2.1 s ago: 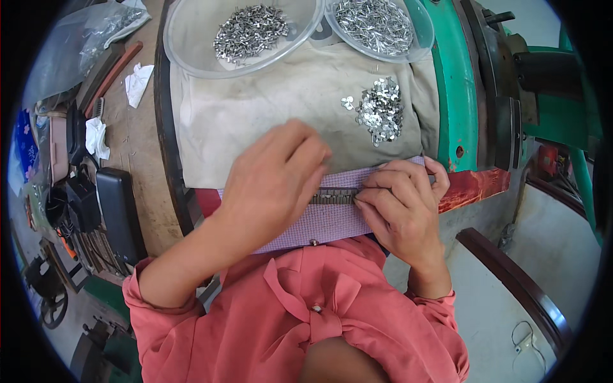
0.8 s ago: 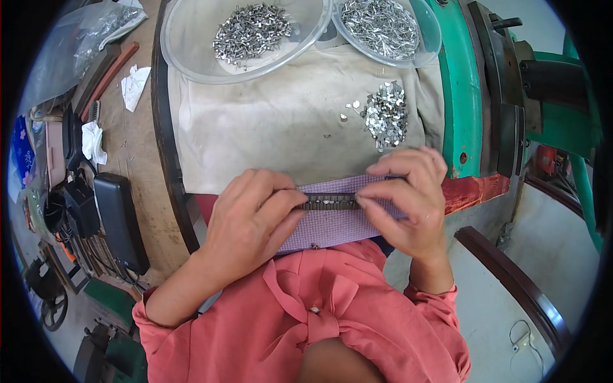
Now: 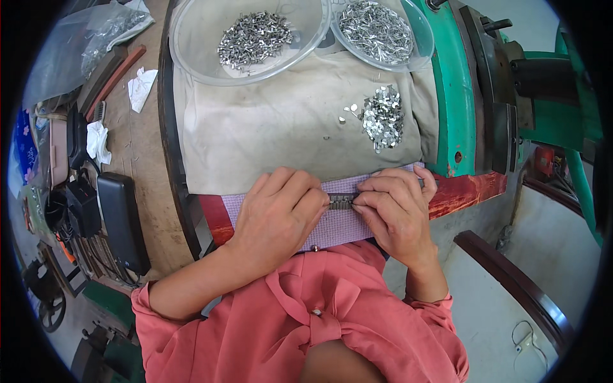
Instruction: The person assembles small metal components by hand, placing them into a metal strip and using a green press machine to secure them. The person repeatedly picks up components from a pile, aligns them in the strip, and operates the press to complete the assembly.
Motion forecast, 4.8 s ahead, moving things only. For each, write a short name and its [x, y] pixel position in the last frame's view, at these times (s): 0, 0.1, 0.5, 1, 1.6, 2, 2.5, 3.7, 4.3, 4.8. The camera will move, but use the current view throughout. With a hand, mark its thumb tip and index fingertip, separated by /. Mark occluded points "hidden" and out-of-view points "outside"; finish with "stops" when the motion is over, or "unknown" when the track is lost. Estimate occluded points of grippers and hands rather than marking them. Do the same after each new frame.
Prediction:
slotted dark metal strip: [335, 202] [333, 202] [327, 202] [334, 202] [322, 180] [317, 182] [300, 181] [317, 180] stops
left hand: [317, 210]/[320, 198] [318, 213]/[322, 196] [316, 216]/[318, 193] [310, 219]/[313, 199] [283, 194]/[284, 173] [277, 198]/[278, 174] [276, 197]/[280, 169] [273, 179]/[274, 156] [269, 157]/[269, 145] [355, 211]/[349, 206]
right hand: [357, 207]/[361, 202] [358, 209]/[363, 202] [348, 208]/[351, 203] [360, 213]/[366, 200] [356, 192]/[364, 175] [359, 194]/[365, 179] [322, 194]/[319, 186] [347, 36]/[349, 26] [337, 33]/[337, 23] [366, 23]/[371, 15]

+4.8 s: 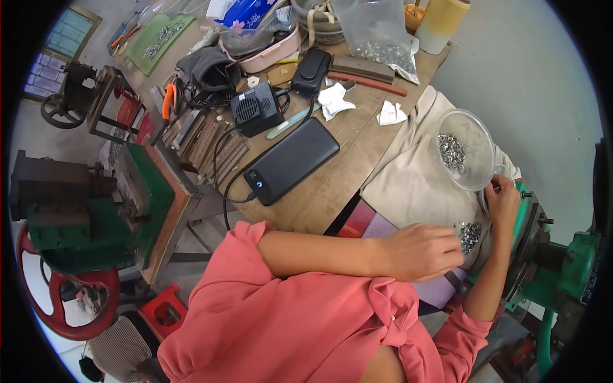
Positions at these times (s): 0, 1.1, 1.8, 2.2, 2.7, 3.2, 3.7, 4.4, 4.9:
left hand: [449, 266]/[452, 260] [507, 184]/[506, 182] [509, 186]/[510, 188] [504, 182]/[501, 183] [487, 191]/[490, 185] [406, 238]/[422, 236] [411, 237]/[420, 236] [419, 249]/[430, 246] [413, 251]/[433, 253]
right hand: [490, 182]/[494, 178] [513, 190]/[508, 184] [517, 188]/[509, 184] [510, 184]/[503, 183] [501, 204]/[497, 202] [439, 238]/[445, 239] [444, 237]/[448, 239] [444, 239]/[449, 240] [438, 240]/[444, 240]

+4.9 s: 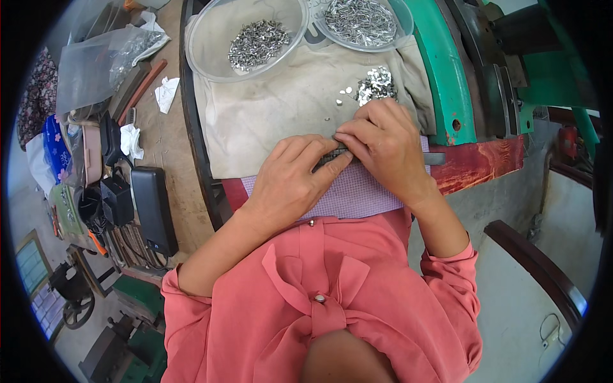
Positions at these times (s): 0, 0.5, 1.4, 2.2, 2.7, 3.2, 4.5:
slotted dark metal strip: [332, 155] [354, 154] [343, 155] [314, 161] [307, 164] stops
left hand: [328, 172]/[349, 157] [341, 159]/[341, 151] [324, 168]/[323, 154] [284, 176]/[274, 159] [281, 178]/[271, 166] stops
right hand: [345, 135]/[351, 131] [354, 128]/[359, 123] [373, 120]/[373, 115] [337, 130]/[336, 121] [297, 151]/[300, 145] [296, 158]/[298, 150] [298, 159]/[302, 148]

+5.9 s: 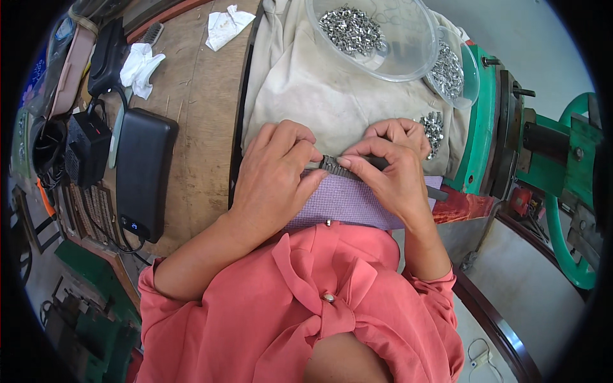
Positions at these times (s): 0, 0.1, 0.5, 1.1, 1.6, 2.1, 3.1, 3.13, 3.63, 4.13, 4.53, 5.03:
right hand: [343, 166]/[351, 155] [343, 165]/[351, 155] [351, 170]/[358, 160] [363, 167]/[372, 160] [354, 167]/[365, 161] [355, 168]/[364, 161] [346, 165]/[351, 154] [347, 165]/[351, 155] [370, 172]/[373, 163] [357, 169]/[361, 155] [334, 163]/[341, 152] [360, 158]/[363, 150]

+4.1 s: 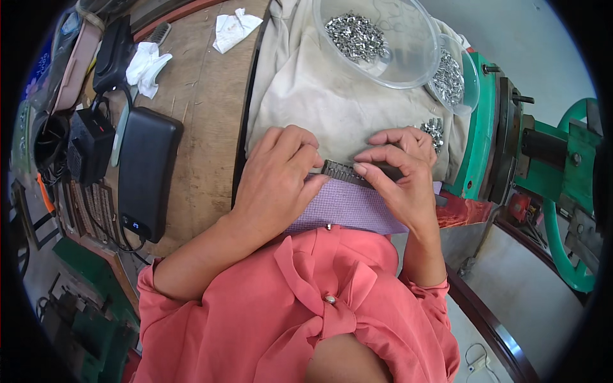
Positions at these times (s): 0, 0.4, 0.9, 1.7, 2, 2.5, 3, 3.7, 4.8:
slotted dark metal strip: [352, 175] [343, 175] [354, 176] [349, 175] [349, 177] [352, 185] [350, 189] [356, 181] [347, 176]
left hand: [316, 180]/[311, 165] [319, 180]/[312, 166] [320, 178]/[312, 160] [314, 180]/[312, 156] [311, 182]/[312, 164] [316, 198]/[315, 183] [322, 203]/[318, 189] [314, 190]/[317, 174] [302, 179]/[306, 160]
right hand: [358, 173]/[362, 160] [336, 167]/[343, 156] [362, 163]/[365, 155] [374, 179]/[379, 174] [372, 182]/[378, 176] [366, 173]/[368, 163] [351, 166]/[355, 161] [401, 141]/[406, 141] [380, 171]/[380, 164]

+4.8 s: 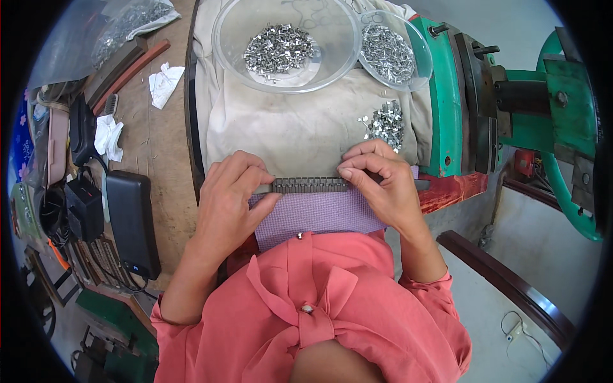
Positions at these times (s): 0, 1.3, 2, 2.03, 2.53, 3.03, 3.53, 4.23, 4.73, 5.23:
left hand: [269, 197]/[265, 180] [275, 198]/[266, 181] [275, 198]/[266, 181] [275, 198]/[266, 180] [275, 198]/[266, 182] [277, 207]/[271, 191] [282, 212]/[272, 201] [276, 199]/[271, 184] stops
right hand: [343, 172]/[343, 164] [342, 176]/[343, 168] [342, 179]/[342, 170] [342, 179]/[342, 170] [343, 178]/[341, 169] [351, 182]/[350, 175] [334, 177]/[332, 171] [360, 171]/[359, 168] [358, 173]/[359, 167] [355, 174]/[357, 168]

